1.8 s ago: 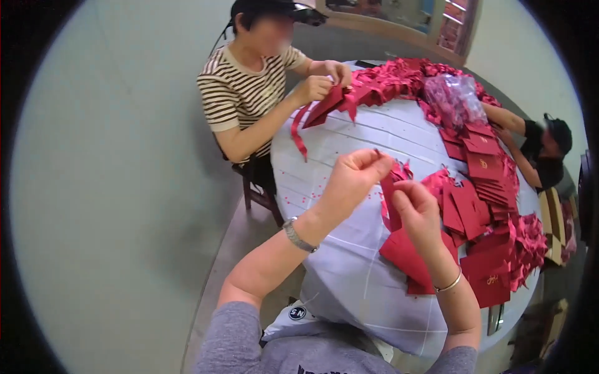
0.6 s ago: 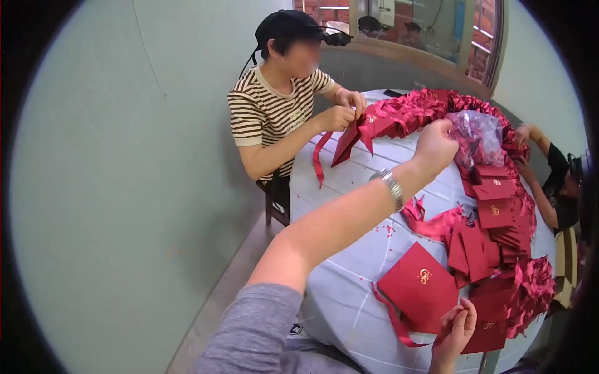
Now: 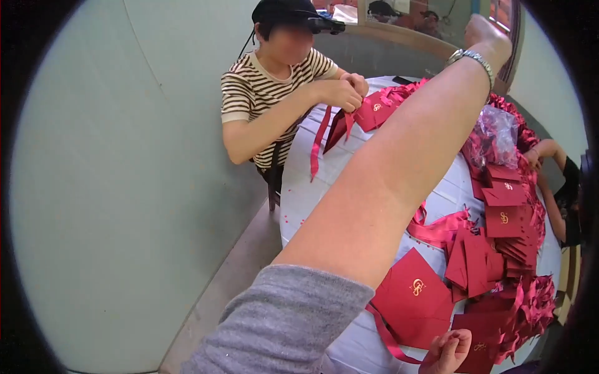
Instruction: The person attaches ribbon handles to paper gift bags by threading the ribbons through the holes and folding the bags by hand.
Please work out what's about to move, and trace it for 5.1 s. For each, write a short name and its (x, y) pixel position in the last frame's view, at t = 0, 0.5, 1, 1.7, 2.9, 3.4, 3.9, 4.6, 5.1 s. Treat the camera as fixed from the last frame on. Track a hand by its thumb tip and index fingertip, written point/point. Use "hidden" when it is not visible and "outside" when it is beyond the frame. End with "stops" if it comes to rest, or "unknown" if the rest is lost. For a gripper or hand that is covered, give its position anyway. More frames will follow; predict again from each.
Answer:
red paper gift bag: (414, 297) (414, 297) (414, 297) (394, 309) (289, 123) (394, 329) (398, 328) (396, 330) (379, 327)
pink satin ribbon: (387, 337) (382, 337) (376, 338) (440, 354) (396, 334) (451, 354) outside (432, 342) (418, 311)
left hand: (496, 47)/(489, 39) (337, 105)/(352, 84) (242, 83)/(263, 76) (422, 294)/(437, 274) (255, 102)/(255, 98) (415, 310)/(416, 299) (415, 308)/(416, 298) (413, 300)/(420, 295) (399, 299)/(406, 298)
right hand: (456, 336)/(455, 329) (453, 334)/(451, 329) (447, 330)/(445, 324) (497, 365)/(494, 355) (430, 327)/(429, 327) (498, 350)/(500, 345) outside/(505, 369) (421, 321)/(421, 318) (416, 314)/(422, 309)

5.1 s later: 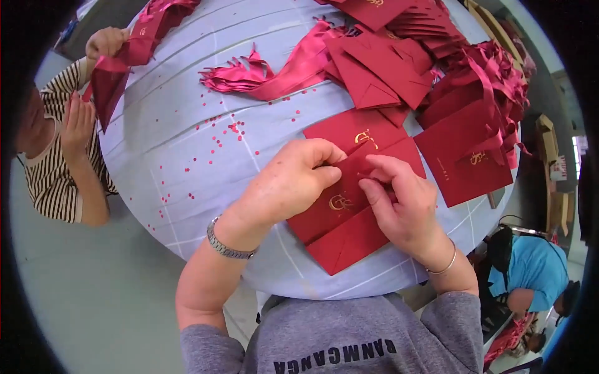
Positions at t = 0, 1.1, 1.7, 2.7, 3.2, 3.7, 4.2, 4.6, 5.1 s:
red paper gift bag: (344, 210) (345, 227) (348, 223) (347, 224) (347, 223) (348, 224) (353, 216) (345, 204) (340, 194)
pink satin ribbon: (367, 175) hidden hidden hidden (357, 174) (371, 186) (381, 178) (403, 180) (416, 193)
left hand: (331, 176)/(340, 166) (341, 174)/(347, 162) (342, 167)/(343, 159) (342, 177)/(346, 166) (336, 180)/(349, 171) (326, 162)/(329, 157) (317, 185)/(318, 168) (313, 174)/(304, 162) (304, 169)/(301, 158)
right hand: (367, 179)/(370, 170) (363, 171)/(362, 167) (360, 169)/(357, 161) (362, 177)/(361, 173) (358, 191)/(360, 164) (371, 191)/(370, 166) (378, 188)/(382, 158) (440, 225)/(441, 177) (462, 253)/(464, 225)

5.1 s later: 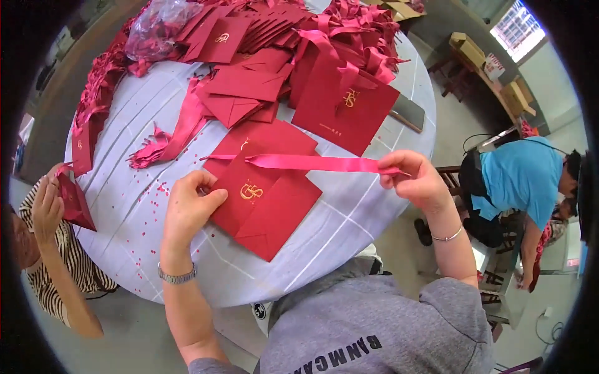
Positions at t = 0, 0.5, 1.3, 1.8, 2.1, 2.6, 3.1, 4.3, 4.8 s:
red paper gift bag: (259, 201) (265, 197) (247, 201) (256, 209) (253, 206) (253, 207) (251, 164) (244, 164) (249, 175)
pink satin ribbon: (314, 164) (282, 164) (212, 150) (237, 150) (238, 147) (237, 147) (261, 148) (248, 193) (257, 176)
left hand: (220, 195)/(215, 189) (225, 187)/(216, 180) (216, 181)/(218, 175) (225, 188)/(232, 182) (223, 188)/(230, 182) (224, 184)/(231, 182) (228, 184)/(231, 180) (220, 195)/(223, 190) (198, 187)/(200, 185)
right hand: (395, 186)/(379, 161) (352, 177)/(341, 170) (242, 160)/(230, 151) (250, 185)/(252, 183) (248, 182)/(252, 182) (246, 181)/(250, 181) (244, 182)/(252, 184) (262, 186)/(251, 173) (282, 158)/(266, 140)

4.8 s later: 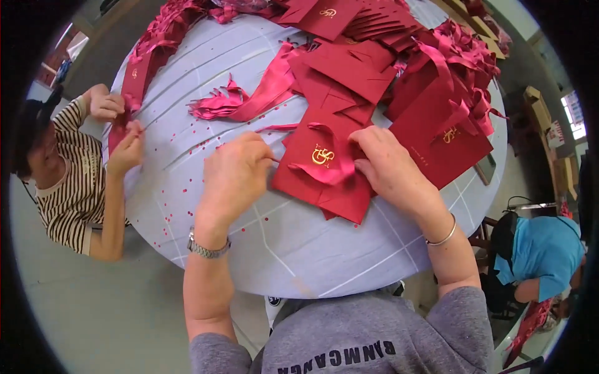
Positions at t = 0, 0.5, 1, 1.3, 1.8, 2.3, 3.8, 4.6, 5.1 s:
red paper gift bag: (327, 168) (326, 165) (323, 166) (319, 165) (329, 165) (345, 188) (347, 190) (356, 170) (352, 177)
pink satin ribbon: (335, 172) (299, 144) (293, 146) (290, 146) (301, 138) (300, 129) (315, 122) (295, 191) (286, 204)
pink satin ribbon: hidden hidden hidden hidden hidden hidden hidden (228, 95) (218, 66)
left hand: (266, 161)/(269, 160) (199, 147)/(199, 144) (265, 117)/(267, 114) (252, 114)/(252, 111) (292, 149)/(283, 144) (301, 157)/(301, 145) (313, 168)/(304, 157) (218, 108)/(220, 98) (173, 77)/(175, 69)
right hand: (363, 162)/(355, 138) (362, 162)/(356, 141) (360, 164)/(355, 143) (357, 166)/(351, 144) (364, 160)/(357, 141) (328, 167)/(321, 161) (322, 102)/(325, 101) (376, 235)/(371, 207) (394, 204)/(393, 192)

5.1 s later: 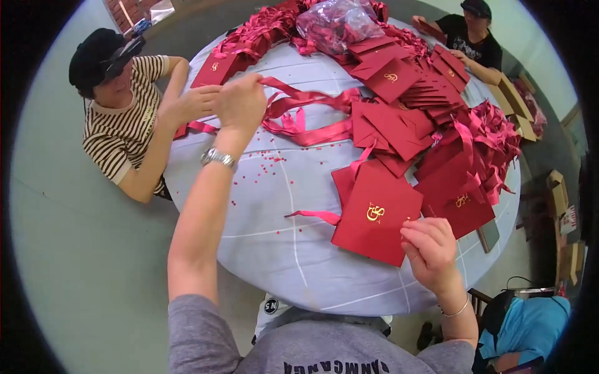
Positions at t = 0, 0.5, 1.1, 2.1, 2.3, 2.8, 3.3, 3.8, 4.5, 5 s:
red paper gift bag: (377, 215) (377, 215) (374, 212) (359, 223) (357, 227) (355, 234) (357, 233) (374, 234) (385, 240) (383, 250)
pink satin ribbon: (320, 216) (320, 216) hidden (338, 156) (338, 155) (336, 160) (338, 159) (336, 173) (342, 171) (350, 179)
pink satin ribbon: (298, 93) (330, 160) (424, 162) (376, 187) (367, 190) (359, 200) (362, 196) (414, 253) (381, 201) (425, 261)
left hand: (260, 86)/(262, 80) (322, 159)/(328, 146) (347, 180)/(340, 178) (353, 182)/(353, 178) (348, 188)/(351, 186) (346, 194)/(349, 193) (350, 193)/(352, 192) (360, 197)/(366, 190) (371, 203)/(373, 201) (365, 211)/(370, 206)
right hand: (404, 243)/(406, 232) (351, 154)/(339, 137) (554, 172)/(551, 150) (378, 192)/(379, 185) (371, 196)/(373, 189) (366, 202)/(367, 197) (368, 197)/(369, 195) (374, 195)/(374, 185) (386, 204)/(387, 201) (388, 208)/(385, 200)

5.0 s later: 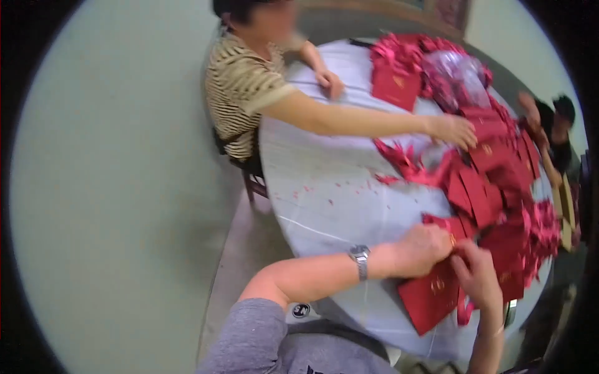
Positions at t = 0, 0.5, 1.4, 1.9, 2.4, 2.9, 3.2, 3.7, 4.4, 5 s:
red paper gift bag: (432, 292) (426, 289) (419, 268) (430, 273) (435, 266) (433, 267) (424, 272) stops
pink satin ribbon: (432, 221) (400, 249) (443, 204) (454, 222) (461, 220) (460, 219) (461, 218) (412, 217) stops
pink satin ribbon: (464, 310) (448, 275) (453, 271) (464, 269) (464, 261) (460, 256) (453, 239) stops
left hand: (432, 252)/(438, 250) (405, 201)/(411, 196) (399, 242)/(398, 234) (411, 243)/(412, 236) (419, 233)/(424, 228) (419, 238)/(420, 233) (418, 241)/(418, 235) (360, 131)/(363, 117) (184, 212)/(198, 211) (167, 158)/(183, 151)
right hand: (454, 256)/(453, 249) (453, 253)/(454, 250) (469, 319)/(475, 308) (476, 325)/(489, 301) (498, 295)/(497, 280) (482, 253)/(480, 249) (439, 258)/(439, 252) (427, 263)/(427, 256) stops

